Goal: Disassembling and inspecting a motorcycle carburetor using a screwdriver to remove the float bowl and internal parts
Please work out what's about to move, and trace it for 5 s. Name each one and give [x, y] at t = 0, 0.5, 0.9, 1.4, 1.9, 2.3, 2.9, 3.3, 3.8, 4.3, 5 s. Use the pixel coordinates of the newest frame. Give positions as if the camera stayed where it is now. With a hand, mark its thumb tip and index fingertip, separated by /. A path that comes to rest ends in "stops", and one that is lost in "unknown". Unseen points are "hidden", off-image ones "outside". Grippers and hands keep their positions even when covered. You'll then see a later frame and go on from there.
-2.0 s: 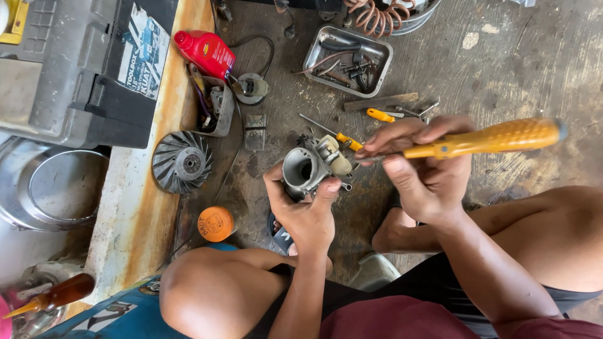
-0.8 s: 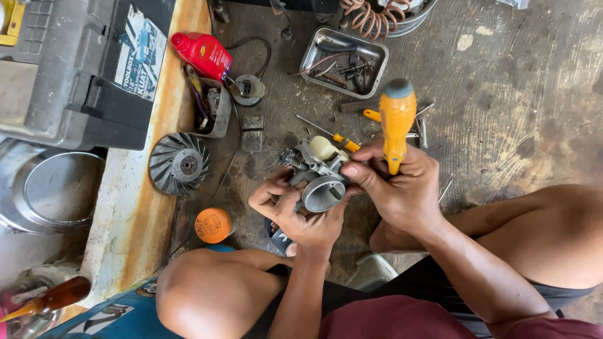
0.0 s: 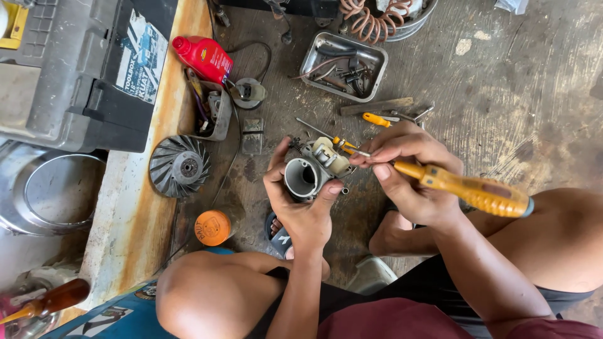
large orange-handled screwdriver with grey cap: [452, 184] [427, 217] [438, 221] [478, 200] [501, 145] [455, 207] [457, 198] [457, 198] [456, 197] [513, 168] [456, 207]
left hand: [344, 185]/[297, 172] [355, 183]/[296, 183] [354, 181]/[296, 186] [350, 185]/[290, 178] [352, 189]/[295, 178] [347, 192]/[300, 170] [346, 194]/[303, 169] [347, 194]/[302, 167] [346, 194]/[304, 167] [357, 194]/[300, 172] [344, 192]/[301, 167]
right hand: [377, 165]/[377, 159] [356, 182]/[357, 176] [364, 181]/[362, 175] [398, 173]/[416, 158] [394, 158]/[410, 143] [361, 177]/[368, 167] [360, 184]/[372, 173] [359, 186]/[371, 175] [358, 187]/[370, 176] [415, 156]/[434, 143] [364, 180]/[383, 169]

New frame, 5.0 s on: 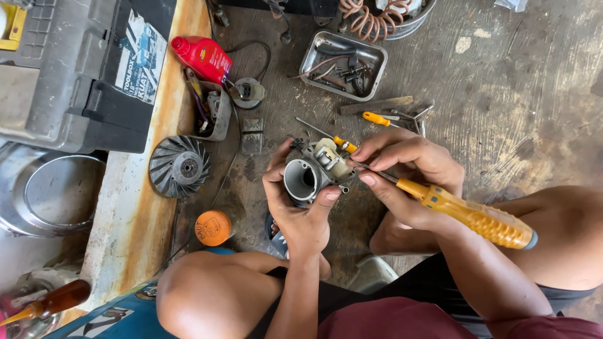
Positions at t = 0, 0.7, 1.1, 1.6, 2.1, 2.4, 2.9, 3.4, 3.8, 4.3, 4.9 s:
grey metal carburetor body: [312, 171] [313, 172] [319, 175] [327, 182] [332, 182] [336, 183] [335, 181] [334, 182] [329, 184] [324, 176] [320, 166]
large orange-handled screwdriver with grey cap: [452, 206] [440, 205] [487, 185] [457, 199] [410, 206] [423, 203] [444, 192] [468, 192] [436, 203] [397, 197] [382, 196]
cream plastic twin carburetor float: [331, 156] [332, 155] [330, 174] [333, 179] [340, 180] [345, 178] [341, 175] [338, 175] [330, 176] [321, 167] [318, 162]
left hand: [341, 192]/[298, 167] [340, 191]/[302, 167] [295, 188]/[307, 144] [286, 181]/[324, 150] [304, 179]/[326, 150] [300, 173]/[331, 149] [289, 174]/[327, 150] [289, 173]/[322, 156] [281, 169]/[329, 163] [276, 171]/[325, 154] [275, 172]/[301, 143]
right hand: [361, 180]/[379, 168] [352, 187]/[362, 177] [407, 154]/[412, 141] [387, 167]/[360, 165] [348, 182]/[352, 166] [361, 162]/[355, 159] [381, 155]/[364, 151] [398, 163]/[384, 155] [389, 157]/[365, 148] [342, 201]/[342, 151] [338, 188]/[335, 149]

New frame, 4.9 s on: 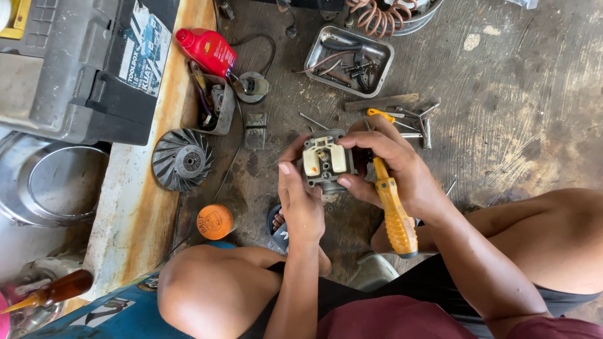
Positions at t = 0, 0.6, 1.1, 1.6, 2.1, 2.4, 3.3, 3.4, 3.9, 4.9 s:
grey metal carburetor body: [326, 162] [325, 160] [324, 160] [326, 158] [330, 154] [331, 153] [338, 162] [339, 163] [331, 167] [314, 155]
large orange-handled screwdriver with grey cap: [388, 193] [363, 201] [366, 205] [375, 197] [396, 200] [408, 193] [435, 195] [452, 189] [458, 181] [502, 100]
cream plastic twin carburetor float: [324, 158] [320, 162] [321, 169] [328, 165] [337, 164] [336, 156] [337, 169] [341, 171] [330, 171] [298, 148]
left hand: [281, 167]/[307, 138] [289, 168]/[312, 146] [299, 165]/[317, 157] [325, 188]/[304, 145] [341, 184]/[299, 139] [342, 179]/[309, 148] [350, 188]/[322, 155] [352, 188]/[325, 158] [358, 185]/[316, 158] [318, 166]/[286, 138]
right hand: [343, 184]/[341, 145] [337, 186]/[337, 148] [339, 189]/[332, 157] [347, 183]/[342, 149] [351, 181]/[353, 149] [350, 178]/[351, 139] [362, 168]/[359, 152] [365, 166]/[363, 152] [360, 166]/[357, 155] [451, 85]/[460, 80]

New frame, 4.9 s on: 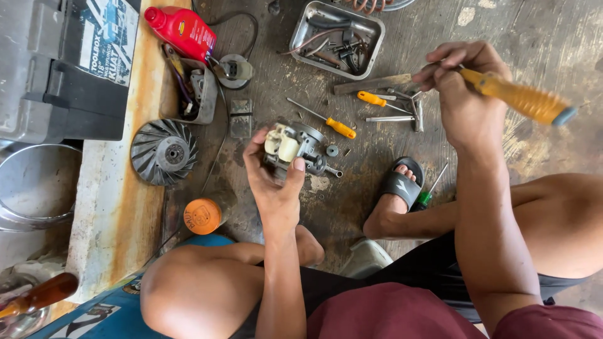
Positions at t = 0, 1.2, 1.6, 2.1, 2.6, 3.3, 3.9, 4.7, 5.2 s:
grey metal carburetor body: [298, 151] [242, 156] [258, 155] [267, 159] [269, 173] [282, 182] [294, 149] [299, 182] [299, 185]
large orange-handled screwdriver with grey cap: [499, 90] [357, 123] [353, 122] [340, 119] stops
cream plastic twin carburetor float: [281, 144] [217, 149] [232, 147] [248, 150] [258, 171] [266, 174] [271, 136] [288, 155] [287, 157]
left hand: [303, 163]/[267, 133] [211, 168]/[204, 152] [228, 164]/[222, 150] [218, 161]/[234, 146] [217, 179]/[240, 147] [223, 171]/[262, 140] [265, 153]/[257, 130] [254, 161]/[293, 133] [255, 162]/[296, 134]
right hand: [441, 71]/[452, 65] [363, 146]/[367, 141] [361, 144]/[365, 136] [330, 123]/[331, 117] [298, 116]/[299, 114] [277, 109]/[273, 101] [287, 90]/[289, 82] [292, 168]/[300, 162] [294, 169]/[302, 169]

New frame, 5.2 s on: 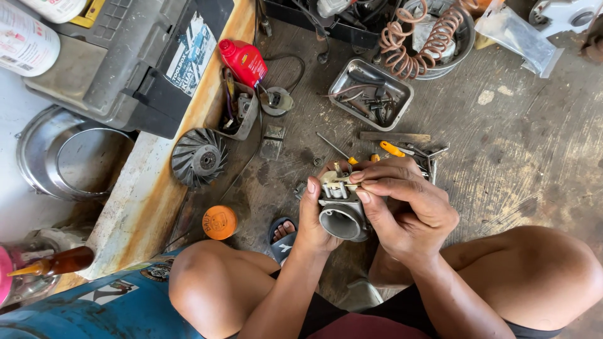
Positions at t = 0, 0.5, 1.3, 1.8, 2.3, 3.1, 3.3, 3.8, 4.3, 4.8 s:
grey metal carburetor body: [341, 206] [341, 207] [341, 185] [321, 172] [324, 178] [323, 183] [325, 179] [318, 170] [278, 160] [276, 159]
cream plastic twin carburetor float: [335, 180] [335, 180] [334, 168] [320, 168] [325, 178] [324, 183] [325, 179] [320, 170] [275, 158] [272, 157]
left hand: [309, 178]/[345, 163] [310, 177]/[344, 160] [331, 197]/[330, 147] [350, 174]/[299, 159] [346, 171]/[294, 167] [352, 182]/[302, 166] [347, 175]/[304, 163] [334, 167]/[297, 156] [305, 155]/[252, 145] [303, 162]/[250, 147]
right hand: [358, 189]/[364, 190] [357, 190]/[364, 192] [397, 162]/[401, 155] [371, 175]/[359, 169] [343, 183]/[350, 177] [350, 192]/[355, 191] [354, 190]/[356, 189] [356, 188]/[359, 188] [353, 163]/[352, 153] [358, 160]/[358, 173]

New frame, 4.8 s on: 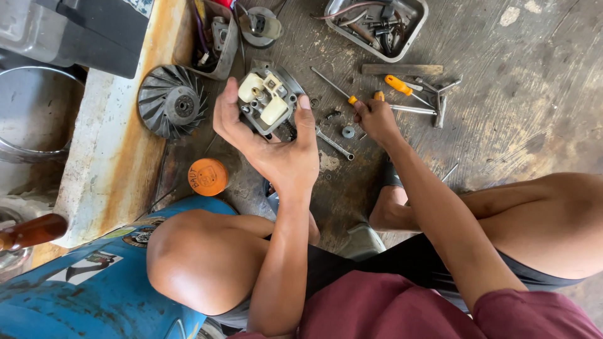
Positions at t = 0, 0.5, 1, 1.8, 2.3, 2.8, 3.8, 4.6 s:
grey metal carburetor body: [269, 102] [271, 107] [272, 104] [368, 145] [373, 145] [382, 153] [406, 167] [395, 156]
cream plastic twin carburetor float: [263, 99] [267, 104] [267, 102] [374, 141] [390, 139] [430, 103] [438, 102] [436, 103]
left hand: [302, 105]/[232, 86] [304, 112]/[240, 89] [305, 111]/[241, 88] [387, 164]/[359, 111] [392, 167]/[350, 114] [402, 169]/[362, 130] [406, 193]/[389, 167] [411, 176]/[393, 171]
right hand: [357, 104]/[357, 119] [330, 102]/[341, 103] [346, 99]/[341, 97] [382, 177]/[397, 106] [389, 170]/[424, 96] [446, 134]/[472, 59] [447, 135]/[481, 61] [447, 136]/[480, 63]

